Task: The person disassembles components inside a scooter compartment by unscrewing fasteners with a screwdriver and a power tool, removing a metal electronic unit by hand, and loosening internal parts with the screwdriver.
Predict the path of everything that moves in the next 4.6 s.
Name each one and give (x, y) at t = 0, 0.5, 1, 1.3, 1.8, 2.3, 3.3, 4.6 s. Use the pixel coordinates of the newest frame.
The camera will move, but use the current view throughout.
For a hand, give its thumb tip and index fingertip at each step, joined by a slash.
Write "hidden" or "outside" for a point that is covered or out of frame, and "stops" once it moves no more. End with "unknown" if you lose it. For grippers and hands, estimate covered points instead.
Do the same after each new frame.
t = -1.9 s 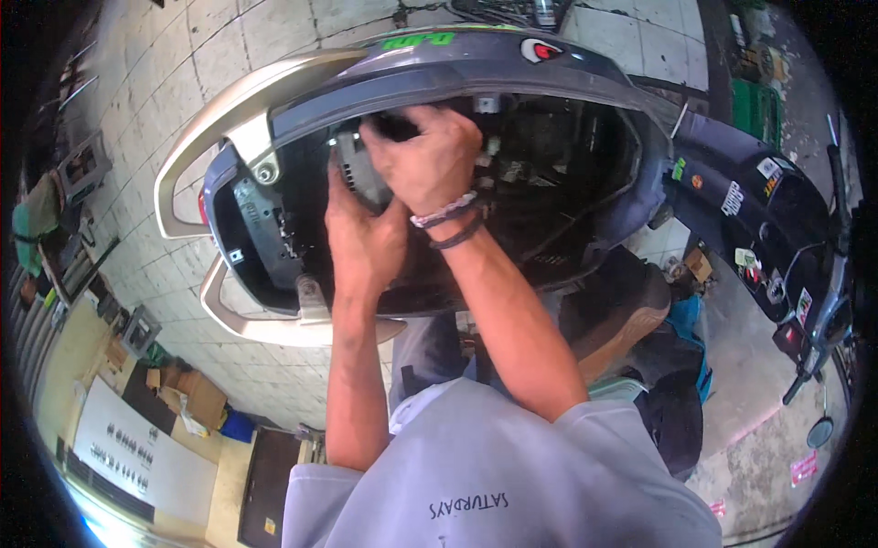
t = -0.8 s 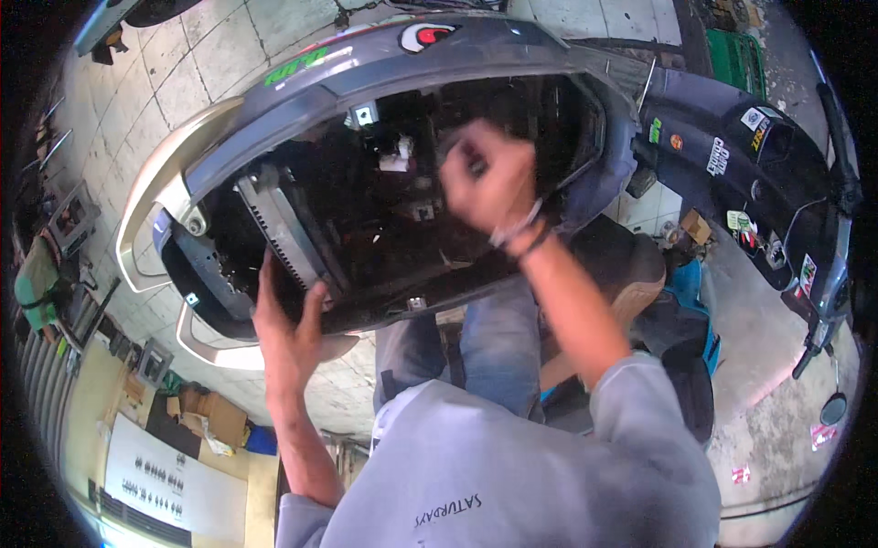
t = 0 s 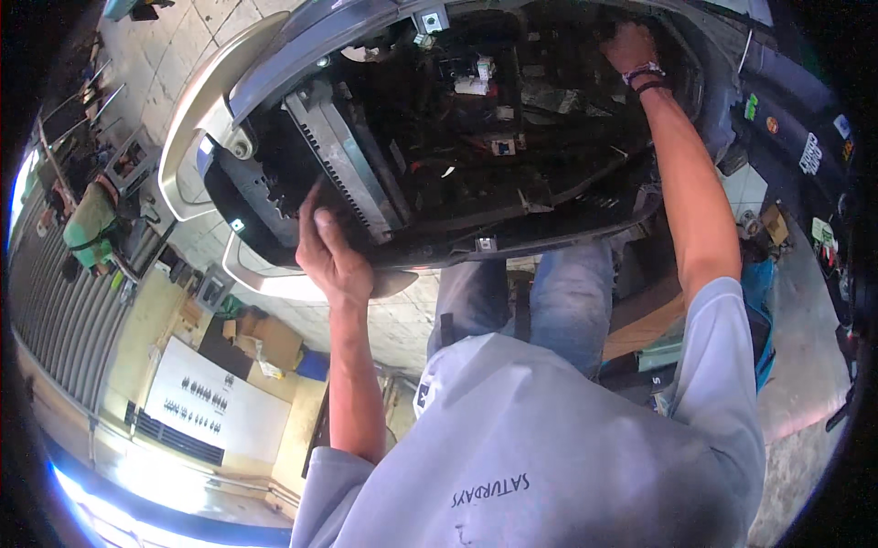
finned silver metal controller unit: (346, 162) (350, 157) (355, 146) (353, 142) (362, 138) (356, 153) (370, 127) (386, 110)
left hand: (319, 206)/(323, 174) (334, 195)/(339, 173) (396, 180)/(348, 147) (414, 189)/(334, 125) (405, 188)/(333, 128) (374, 174)/(333, 114) (397, 161)/(339, 111) (408, 146)/(351, 99)
right hand: (607, 41)/(616, 21) (617, 31)/(632, 19) (610, 35)/(634, 32) (486, 203)/(495, 186) (442, 232)/(441, 210) (423, 236)/(428, 221) (422, 218)/(443, 214) (445, 214)/(458, 206)

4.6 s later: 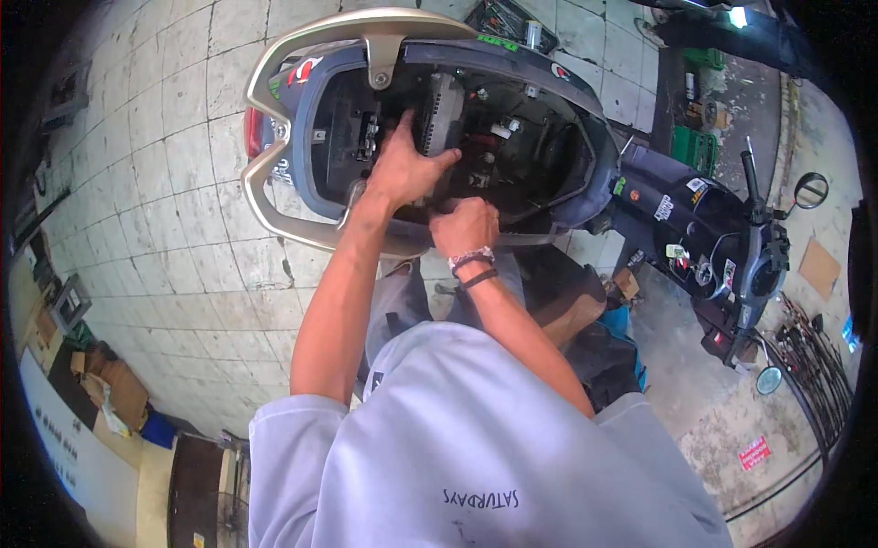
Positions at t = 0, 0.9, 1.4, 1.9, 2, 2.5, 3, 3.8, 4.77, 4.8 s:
finned silver metal controller unit: (442, 123) (418, 131) (409, 134) (422, 140) (423, 138) (426, 135) (428, 137) (426, 134) (418, 137) (419, 136)
left hand: (457, 150)/(404, 107) (447, 151)/(400, 112) (438, 146)/(413, 131) (455, 148)/(428, 140) (448, 146)/(434, 145) (450, 146)/(436, 142) (449, 145)/(440, 146) (455, 147)/(441, 141) (438, 143)/(430, 149) (436, 143)/(430, 148)
right hand: (439, 214)/(446, 212) (413, 216)/(424, 218) (417, 210)/(424, 208) (420, 210)/(428, 207) (421, 207)/(428, 204) (423, 208)/(432, 209) (415, 211)/(431, 207) (426, 207)/(432, 202) (420, 206)/(425, 205) (419, 204)/(426, 204)

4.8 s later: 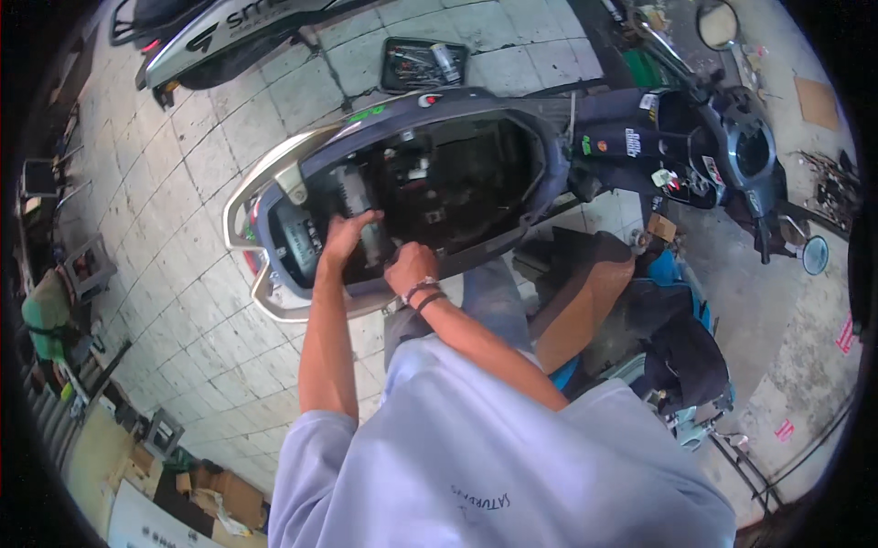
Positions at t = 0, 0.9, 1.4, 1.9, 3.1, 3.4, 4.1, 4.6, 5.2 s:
dark gray cordless impact wrench: (584, 179) (584, 179) (559, 152) (571, 160) (464, 296) (435, 319) (374, 321) (367, 313) (365, 306)
finned silver metal controller unit: (361, 212) (293, 275) (293, 279) (305, 271) (366, 216) stops
left hand: (373, 212)/(376, 216) (316, 278)/(308, 268) (322, 281)/(312, 269) (330, 273)/(322, 264) (438, 244)/(469, 247) (432, 268)/(462, 267) (401, 267)/(436, 261) (397, 264)/(424, 256) (394, 262)/(421, 253)
right hand: (389, 261)/(396, 258) (564, 185)/(571, 166) (561, 184)/(571, 165) (579, 187)/(581, 169) (540, 295)/(508, 258) (519, 310)/(481, 267) (478, 304)/(446, 259) (483, 307)/(441, 243) (482, 304)/(436, 229)

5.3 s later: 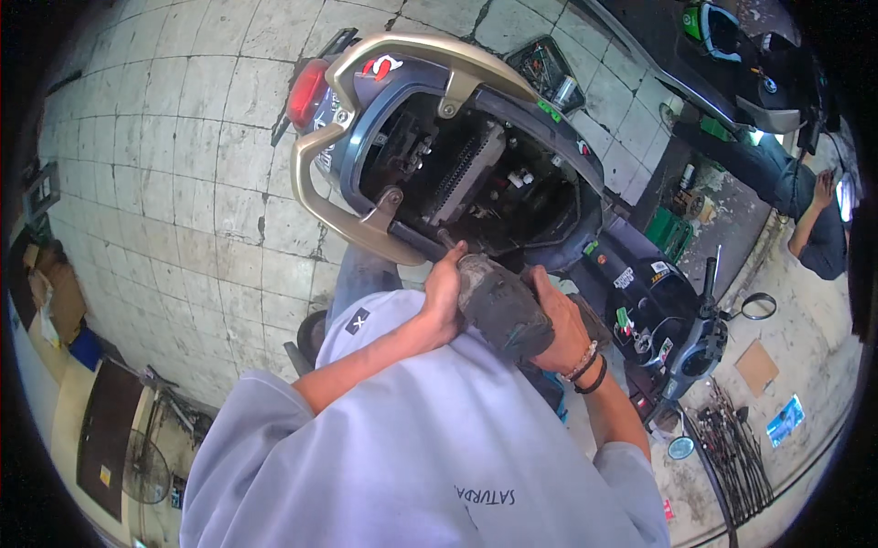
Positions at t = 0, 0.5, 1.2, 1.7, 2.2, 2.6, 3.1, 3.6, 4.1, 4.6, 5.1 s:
dark gray cordless impact wrench: (501, 307) (488, 314) (484, 276) (493, 273) (489, 276) (485, 273) (473, 260) (466, 269) (492, 283) (555, 259) (573, 220)
left hand: (461, 240)/(489, 254) (446, 246)/(476, 255) (448, 228)/(471, 237) (449, 227)/(470, 235) (452, 226)/(473, 237) (446, 224)/(464, 233) (445, 227)/(468, 232) (443, 218)/(459, 220) (455, 223)/(470, 231) (534, 184)/(540, 208) (542, 146)/(551, 171)
right hand: (513, 342)/(536, 261) (516, 342)/(516, 266) (528, 301)/(514, 253) (525, 294)/(503, 241) (532, 284)/(507, 252) (530, 288)/(500, 248) (527, 281)/(495, 248) (510, 283)/(479, 247) (541, 304)/(511, 268) (562, 302)/(577, 266) (571, 252)/(585, 229)

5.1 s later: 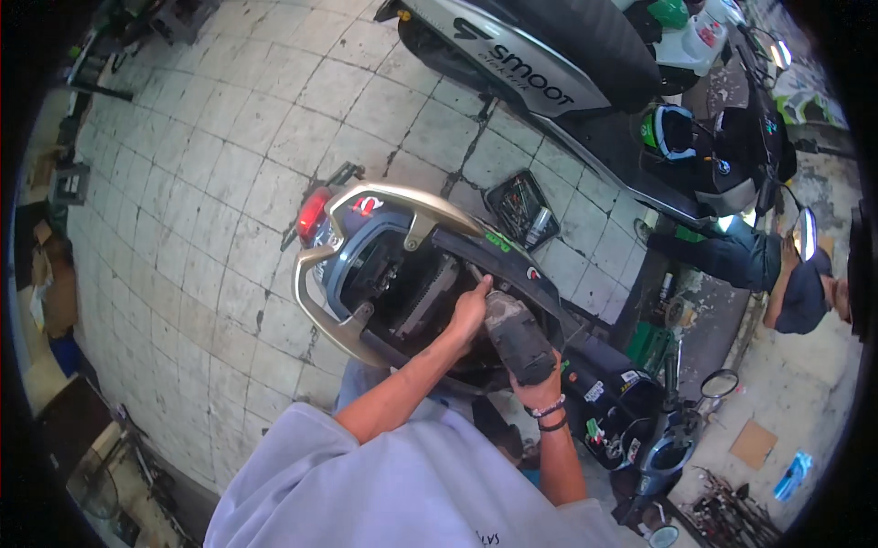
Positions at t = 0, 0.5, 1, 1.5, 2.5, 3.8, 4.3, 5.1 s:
dark gray cordless impact wrench: (517, 336) (518, 325) (518, 318) (496, 300) (544, 389) (544, 375) (544, 375) hidden
long screwdriver with green and black handle: hidden hidden hidden hidden (537, 338) (537, 338) (533, 374) (503, 341)
left hand: (490, 274)/(500, 295) (482, 267)/(505, 279) (477, 262)/(505, 274) (461, 249)/(489, 261) (501, 312)/(494, 299) (413, 265)/(397, 223) (418, 254)/(383, 227) (471, 218)/(468, 208)
right hand: (510, 361)/(522, 341) (522, 354)/(536, 315) (536, 339)/(541, 292) (513, 322)/(520, 278) (523, 405)/(547, 393) (488, 365)/(493, 363) (515, 398)/(512, 403) (553, 363)/(551, 363)

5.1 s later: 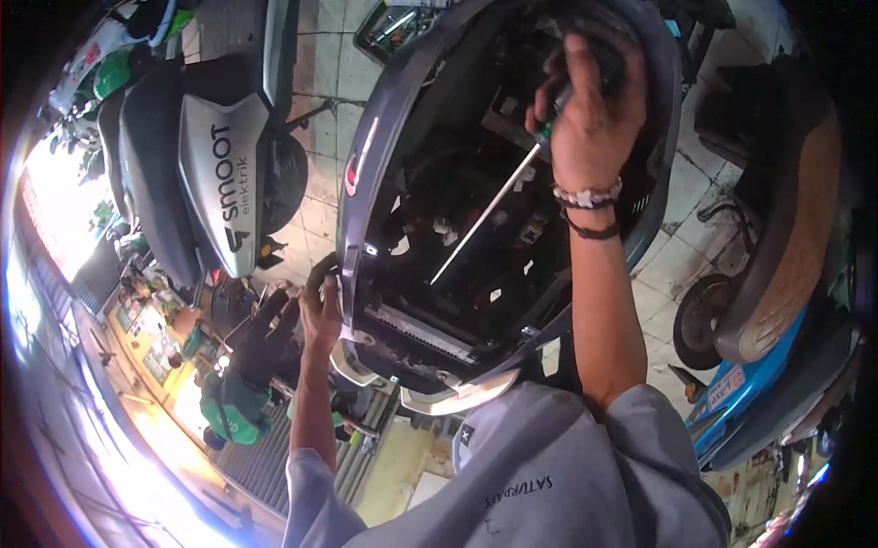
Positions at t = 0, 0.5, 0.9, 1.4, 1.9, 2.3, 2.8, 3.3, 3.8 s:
long screwdriver with green and black handle: (516, 175) (501, 151) (495, 151) (474, 165) (501, 174) (480, 173) (472, 180) (472, 188) (479, 183)
left hand: (330, 272)/(333, 253) (330, 268)/(334, 246) (327, 271)/(333, 255) (325, 264)/(330, 246) (455, 188)/(446, 137) (496, 92)/(529, 88) (489, 112)/(517, 103) (510, 119)/(532, 110) (527, 118)/(550, 118)
right hand: (565, 42)/(582, 30) (543, 11)/(547, 12) (528, 13)/(576, 1) (506, 32)/(544, 19) (568, 39)/(585, 33) (525, 63)/(550, 39) (521, 50)/(554, 25) unknown

